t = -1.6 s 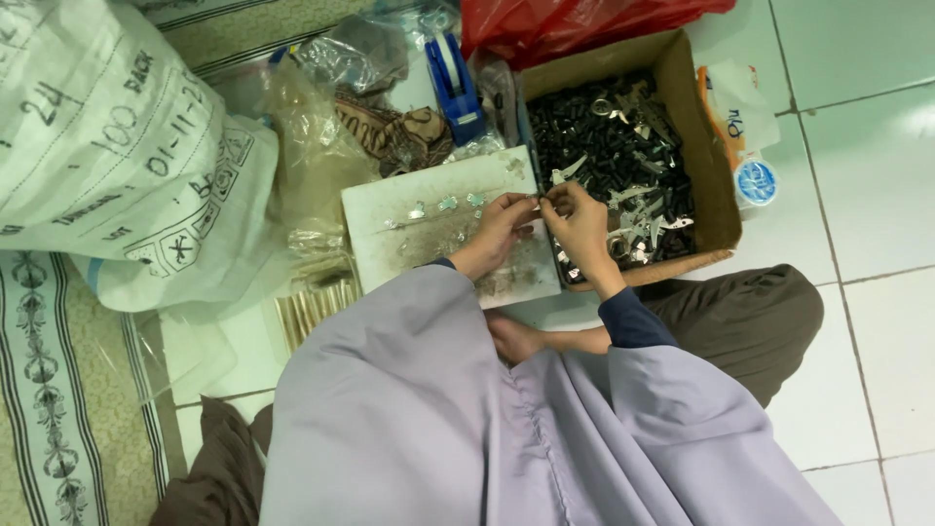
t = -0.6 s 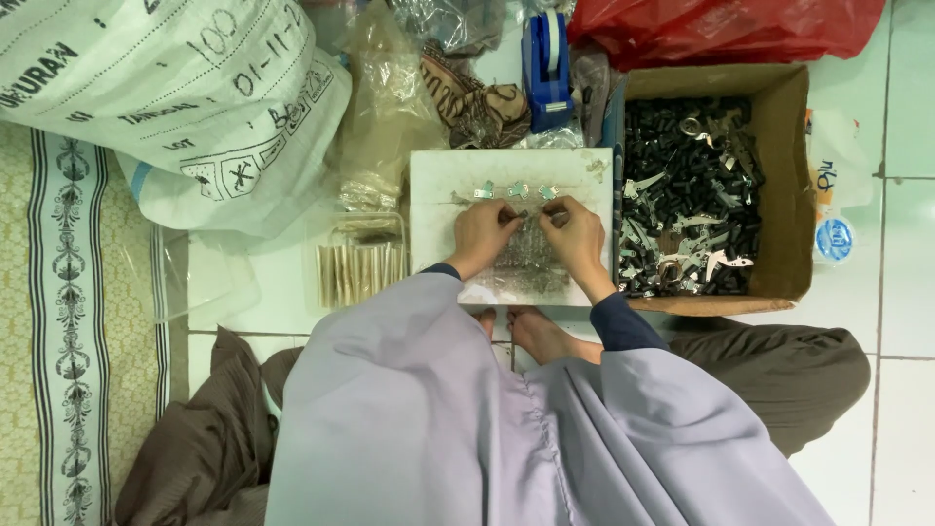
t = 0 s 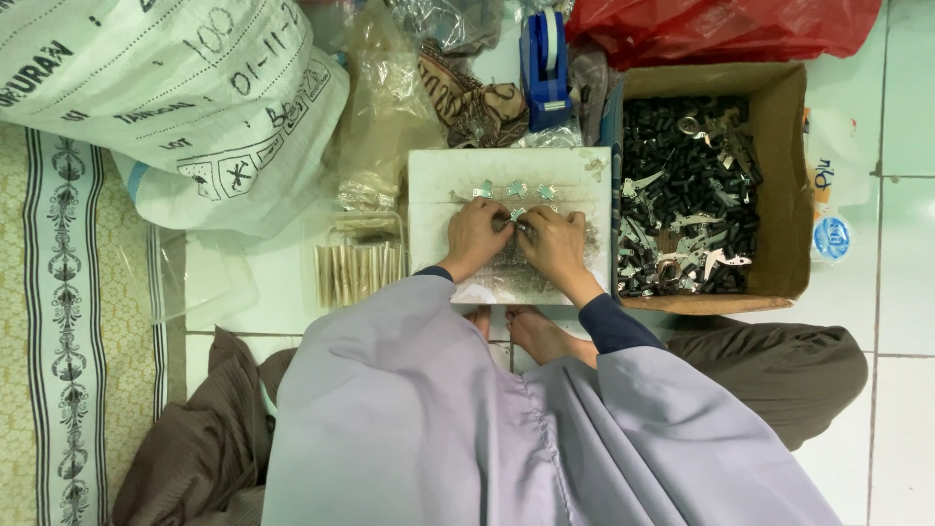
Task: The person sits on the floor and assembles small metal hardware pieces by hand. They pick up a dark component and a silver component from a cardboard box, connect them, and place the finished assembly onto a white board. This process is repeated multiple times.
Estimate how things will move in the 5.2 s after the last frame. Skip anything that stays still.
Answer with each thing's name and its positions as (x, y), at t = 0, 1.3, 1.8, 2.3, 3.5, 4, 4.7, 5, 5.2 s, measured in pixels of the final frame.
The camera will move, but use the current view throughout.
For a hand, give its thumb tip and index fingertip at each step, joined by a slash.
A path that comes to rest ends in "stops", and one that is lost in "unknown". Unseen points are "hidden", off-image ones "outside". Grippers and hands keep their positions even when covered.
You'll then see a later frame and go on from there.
left hand: (510, 225)/(505, 217) (611, 252)/(622, 229) (601, 250)/(609, 234) (607, 238)/(611, 226) (607, 248)/(606, 248) (602, 247)/(598, 252) (608, 252)/(601, 255) (667, 228)/(656, 224) (663, 225)/(654, 220)
right hand: (519, 232)/(519, 221) (654, 261)/(686, 224) (651, 261)/(672, 237) (655, 248)/(669, 234) (687, 233)/(712, 232) (683, 230)/(692, 229) (673, 232)/(685, 223) stops

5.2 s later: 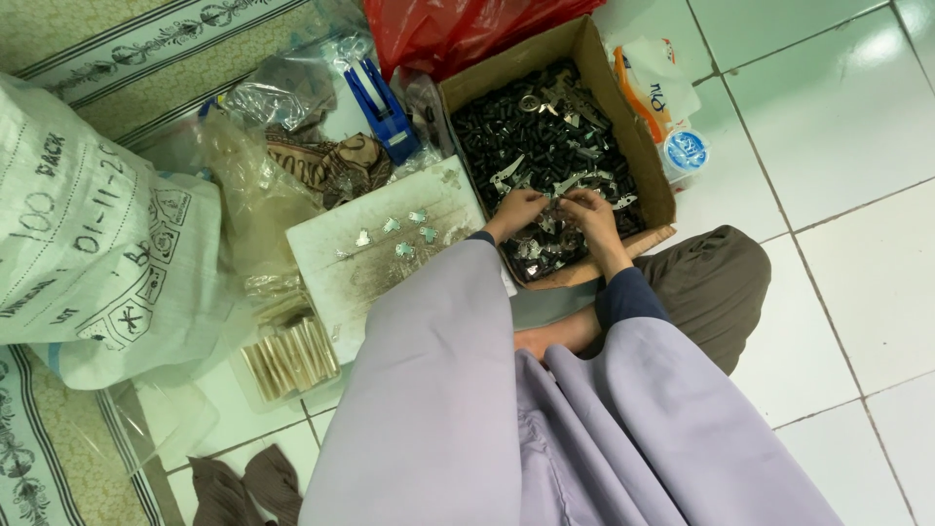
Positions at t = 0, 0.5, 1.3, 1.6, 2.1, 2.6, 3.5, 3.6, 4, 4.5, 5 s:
small silver metal clip: (554, 200) (554, 196) (557, 201) (520, 207) (392, 246) (366, 253) (359, 261) stops
left hand: (552, 200)/(547, 198) (556, 200)/(556, 197) (559, 203)/(557, 194) (524, 207)/(522, 194) (404, 250)/(405, 242) (381, 253)/(380, 242) (429, 224)/(423, 208) (474, 220)/(474, 202) (555, 252)/(565, 230) (524, 251)/(530, 226) (517, 259)/(522, 245)
right hand: (558, 200)/(565, 194) (557, 203)/(560, 191) (557, 207)/(560, 196) (521, 215)/(524, 206) (425, 243)/(417, 234) (415, 253)/(407, 243) (475, 191)/(471, 175) (512, 182)/(516, 160) (570, 207)/(590, 175) (561, 237)/(575, 210) (558, 248)/(560, 228)

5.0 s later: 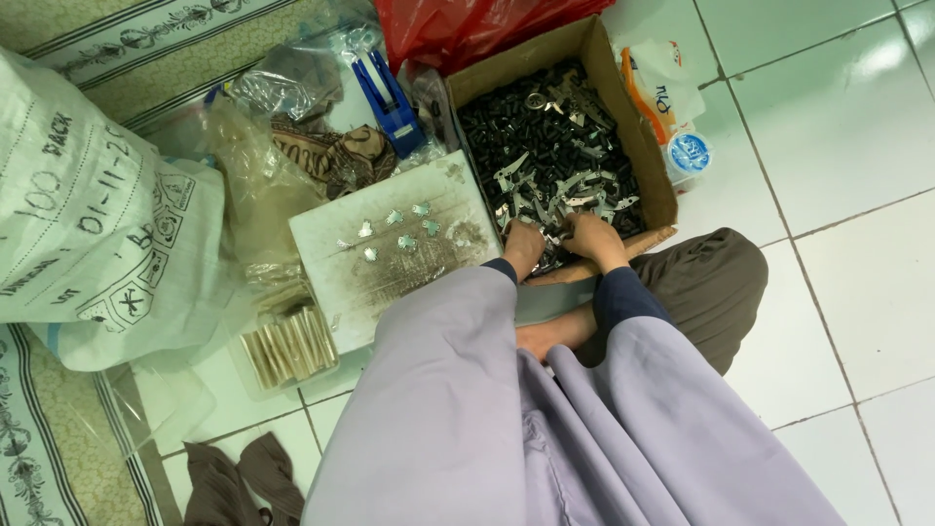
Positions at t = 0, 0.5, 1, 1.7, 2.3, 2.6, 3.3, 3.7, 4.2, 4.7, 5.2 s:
small silver metal clip: hidden hidden (556, 204) (563, 201) (566, 201) (566, 201) (566, 198) (528, 188) (448, 234) (449, 234) (447, 241)
left hand: (523, 255)/(529, 241) (543, 223)/(536, 220) (553, 204)/(550, 197) (567, 199)/(561, 195) (559, 202)/(563, 195) (558, 206)/(565, 193) (568, 194)/(563, 191) (529, 183)/(529, 184) (445, 243)/(440, 230) (421, 244)/(413, 234) (418, 238)/(411, 234)
right hand: (565, 244)/(568, 224) (580, 205)/(600, 189) (559, 219)/(558, 200) (567, 201)/(569, 193) (567, 194)/(563, 196) (567, 209)/(566, 202) (568, 207)/(571, 193) (531, 194)/(532, 184) (468, 240)/(462, 234) stops

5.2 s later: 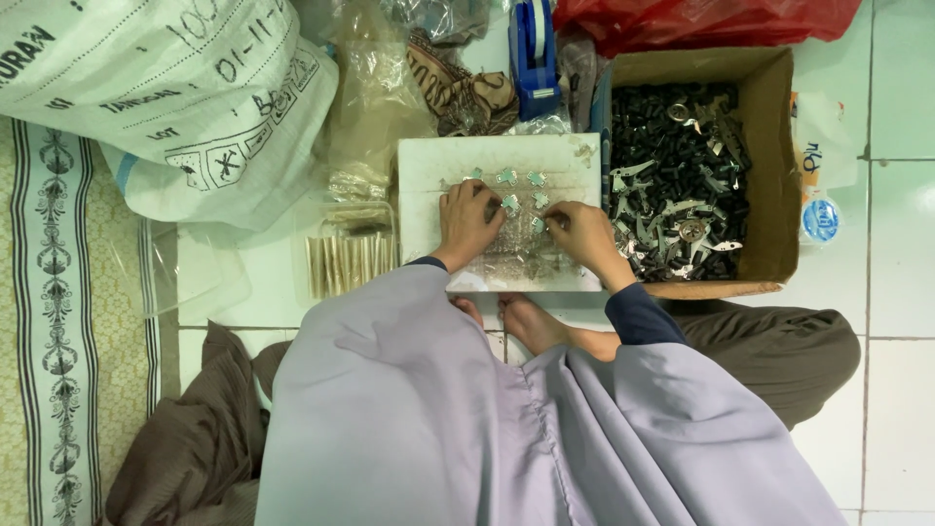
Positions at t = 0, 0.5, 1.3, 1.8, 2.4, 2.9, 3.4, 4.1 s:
left hand: (501, 210)/(495, 204) (621, 231)/(627, 215) (607, 253)/(606, 249) (597, 253)/(592, 260) (608, 252)/(606, 251) (609, 257)/(605, 258) (626, 246)/(616, 251) (651, 220)/(638, 212)
right hand: (550, 224)/(546, 217) (646, 196)/(647, 190) (619, 269)/(640, 244) (613, 278)/(627, 247) (648, 234)/(655, 231) (665, 238)/(691, 230) (643, 248)/(659, 237) (635, 251)/(651, 240)

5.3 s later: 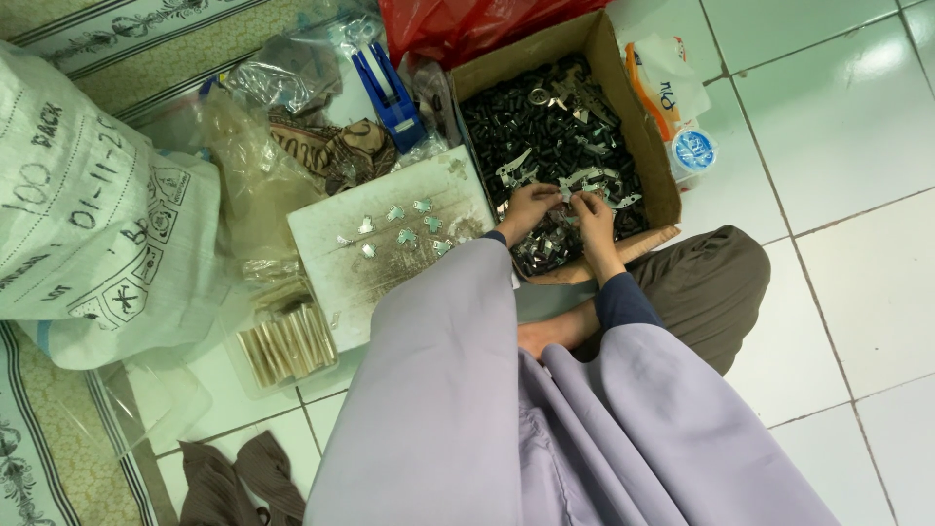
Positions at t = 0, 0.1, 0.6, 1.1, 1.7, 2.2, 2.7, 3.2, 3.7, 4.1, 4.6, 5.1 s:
small silver metal clip: (565, 194) (567, 194) (570, 197) (572, 200) (567, 194) (562, 200) (485, 218) (430, 254) (421, 253) (425, 263) stops
left hand: (568, 195)/(560, 188) (569, 196)/(562, 190) (567, 200)/(563, 193) (567, 205)/(567, 200) (565, 198)/(558, 183) (563, 204)/(559, 198) (487, 225)/(485, 214) (421, 273)/(406, 250) (428, 265)/(410, 236) (429, 265)/(411, 237) (428, 264)/(408, 235) (504, 237)/(494, 205)
right hand: (572, 194)/(571, 193) (575, 196)/(573, 193) (574, 201)/(572, 201) (584, 195)/(583, 194) (569, 199)/(575, 194) (563, 203)/(562, 196) (484, 219)/(483, 216) (436, 259)/(438, 251) (431, 254)/(431, 237) (431, 242)/(432, 233) (427, 243)/(421, 236) (506, 190)/(506, 177)

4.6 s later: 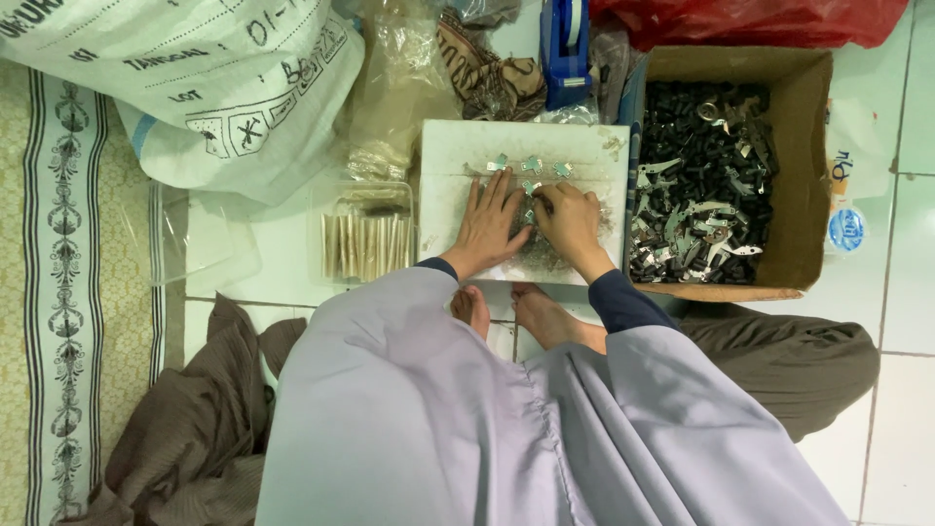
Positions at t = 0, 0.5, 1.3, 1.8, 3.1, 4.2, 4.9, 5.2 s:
left hand: (532, 226)/(524, 190) (624, 231)/(630, 197) (627, 261)/(640, 248) (620, 255)/(632, 248) (697, 230)/(694, 229) (684, 238)/(678, 230) (688, 233)/(684, 224) (699, 236)/(698, 228)
right hand: (538, 205)/(536, 196) (645, 187)/(649, 175) (653, 271)/(674, 247) (659, 273)/(674, 253) (696, 245)/(704, 242) (700, 245)/(707, 233) (696, 238)/(701, 232) (704, 238)/(705, 233)

